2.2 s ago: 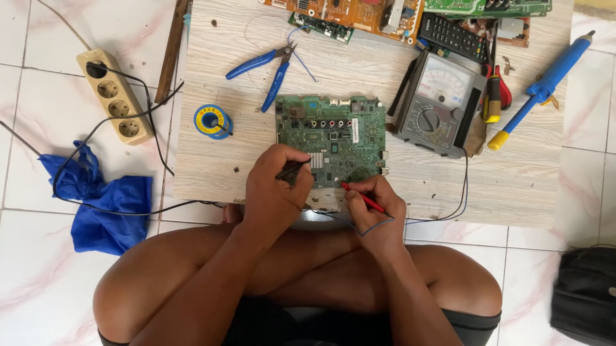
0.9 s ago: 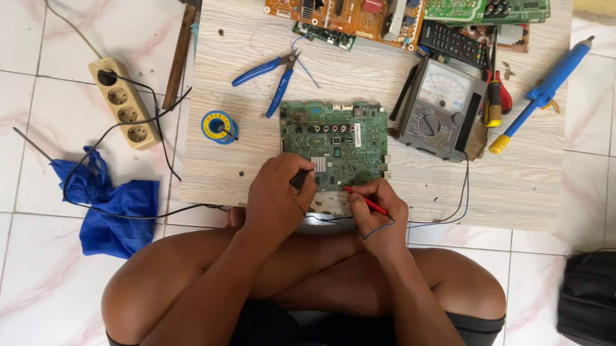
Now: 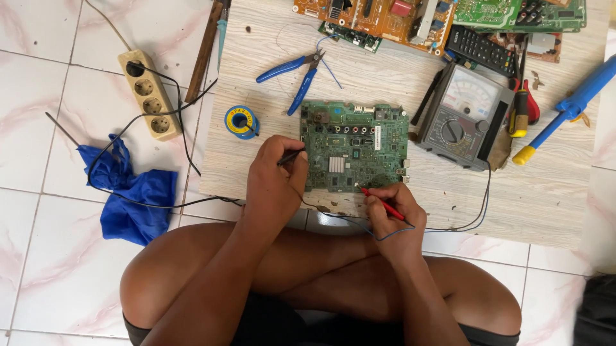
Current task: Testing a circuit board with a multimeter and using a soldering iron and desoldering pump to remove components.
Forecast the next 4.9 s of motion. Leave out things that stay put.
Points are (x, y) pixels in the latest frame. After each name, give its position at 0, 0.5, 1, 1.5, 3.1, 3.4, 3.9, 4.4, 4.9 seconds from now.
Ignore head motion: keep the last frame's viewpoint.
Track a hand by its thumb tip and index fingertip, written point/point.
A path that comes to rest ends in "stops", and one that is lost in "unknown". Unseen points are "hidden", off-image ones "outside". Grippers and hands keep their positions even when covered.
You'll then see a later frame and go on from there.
green circuit board with silver heatsink: (354, 147) (349, 150) (355, 150) (354, 148) (355, 82) (335, 114) (348, 109) (345, 120) (345, 120)
red multimeter probe: (384, 205) (418, 197) (430, 195) (415, 196) (392, 124) (380, 152) (379, 197) (375, 179) (398, 195)
black multimeter probe: (290, 157) (291, 154) (292, 153) (295, 149) (306, 114) (282, 146) (299, 154) (303, 151) (297, 157)
left hand: (301, 150)/(301, 145) (304, 147)/(302, 139) (307, 149)/(303, 143) (314, 147)/(310, 139) (321, 114)/(318, 106) (297, 156)/(297, 147) (313, 162)/(309, 152) (315, 158)/(311, 150) (313, 164)/(310, 156)
right hand: (373, 200)/(372, 198) (415, 184)/(416, 183) (430, 184)/(427, 177) (417, 188)/(409, 177) (344, 115)/(356, 96) (356, 181)/(365, 162) (368, 202)/(372, 185) (354, 202)/(364, 182) (381, 197)/(388, 193)

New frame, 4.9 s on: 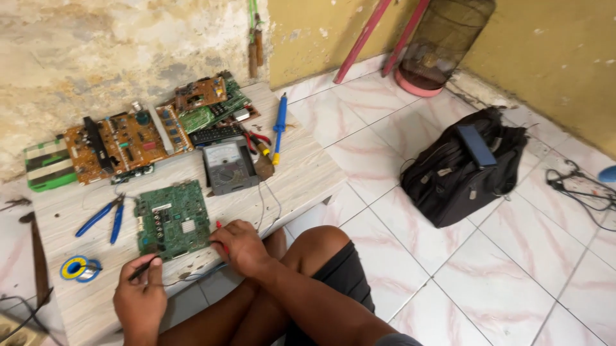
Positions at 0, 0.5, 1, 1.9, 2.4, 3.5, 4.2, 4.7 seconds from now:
red multimeter probe: (221, 237) (228, 245) (224, 241) (203, 248) (202, 246) (198, 257) (203, 260) (203, 262)
black multimeter probe: (141, 270) (145, 280) (134, 275) (126, 265) (136, 269) (145, 274) (141, 280) (137, 283)
left hand: (156, 265)/(153, 263) (162, 268)/(156, 266) (149, 263)/(147, 259) (140, 254)/(135, 249) (145, 261)/(143, 259) (154, 266)/(152, 268) (149, 280)/(146, 281) (146, 281)/(143, 282)
right hand: (214, 247)/(212, 241) (215, 253)/(212, 247) (213, 238)/(205, 229) (194, 254)/(193, 251) (191, 250)/(193, 247) (186, 266)/(187, 263) (193, 268)/(194, 267) (192, 270)/(194, 268)

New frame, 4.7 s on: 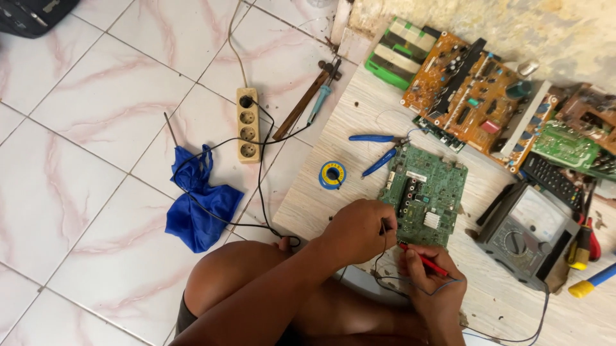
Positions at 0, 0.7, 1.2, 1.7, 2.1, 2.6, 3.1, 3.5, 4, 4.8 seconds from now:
red multimeter probe: (425, 261) (437, 248) (440, 244) (437, 264) (443, 266) (437, 264) stops
black multimeter probe: (383, 227) (395, 225) (393, 229) (393, 232) (395, 224) (398, 229) stops
left hand: (391, 235)/(387, 232) (397, 240)/(393, 235) (398, 237)/(396, 233) (397, 245)/(397, 239) (403, 235)/(402, 228) (410, 235)/(407, 229) (409, 236)/(407, 231) (407, 236)/(405, 232) (401, 243)/(402, 232) (407, 236)/(404, 233)
right hand: (411, 255)/(411, 253) (419, 240)/(418, 239) (427, 236)/(428, 233) (423, 260)/(422, 253) (427, 258)/(429, 255) (426, 255)/(426, 255) stops

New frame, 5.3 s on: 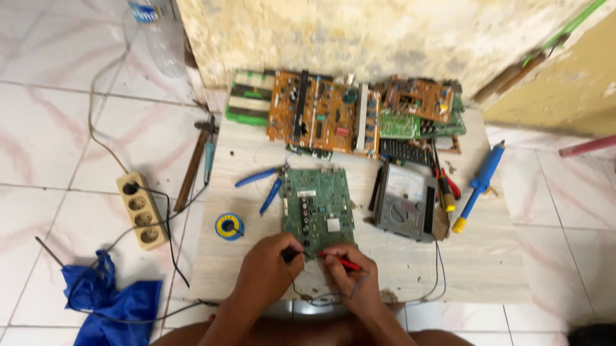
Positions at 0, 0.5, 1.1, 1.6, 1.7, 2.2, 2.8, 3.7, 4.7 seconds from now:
red multimeter probe: (343, 262) (347, 254) (343, 257) (337, 254) (337, 253) (338, 255) (335, 252) (336, 250) (337, 257)

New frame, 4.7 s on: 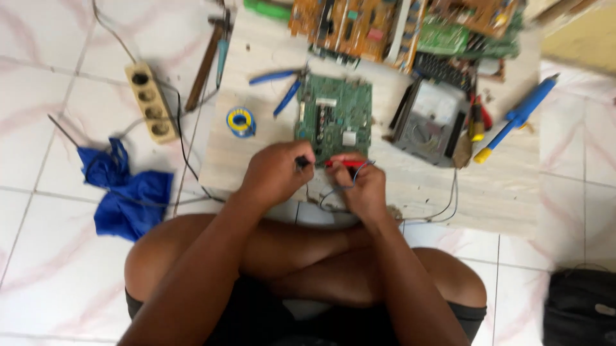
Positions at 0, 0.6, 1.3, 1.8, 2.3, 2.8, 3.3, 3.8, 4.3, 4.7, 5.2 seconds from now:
red multimeter probe: (347, 164) (348, 170) (349, 166) (350, 167) (351, 165) (352, 167) (351, 168) (353, 182) (350, 181) stops
right hand: (336, 167)/(334, 164) (338, 168)/(336, 168) (339, 164)/(338, 164) (339, 164)/(337, 164) (340, 164)/(337, 163) (341, 165)/(338, 165) (341, 166)/(339, 165) (339, 177)/(341, 174) (339, 176)/(339, 175) stops

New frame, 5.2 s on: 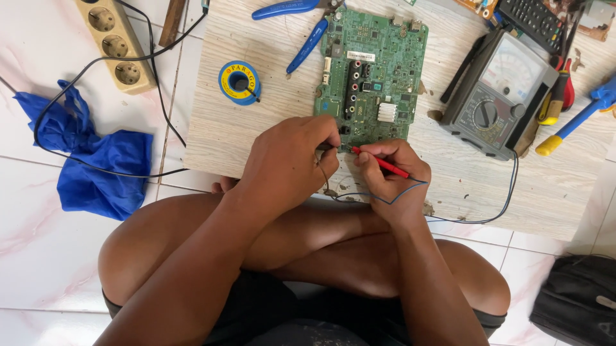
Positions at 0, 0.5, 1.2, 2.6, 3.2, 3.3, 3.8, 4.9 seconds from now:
red multimeter probe: (382, 162) (382, 162) (384, 166) (382, 166) (385, 165) (385, 165) (383, 166) (389, 226)
black multimeter probe: (324, 146) (325, 146) (328, 147) (328, 146) (332, 145) (330, 145) (332, 146) (293, 190)
left hand: (331, 146)/(329, 150) (331, 146)/(329, 150) (335, 145)/(330, 149) (338, 147)/(333, 145) (342, 147)/(337, 145) (339, 147)/(334, 145) (340, 147)/(336, 146) (318, 196)/(311, 184)
right hand: (364, 155)/(366, 151) (365, 155)/(366, 151) (369, 158)/(369, 155) (368, 158)/(369, 155) (370, 158)/(371, 155) (370, 158)/(370, 155) (367, 159)/(369, 155) (372, 226)/(375, 214)

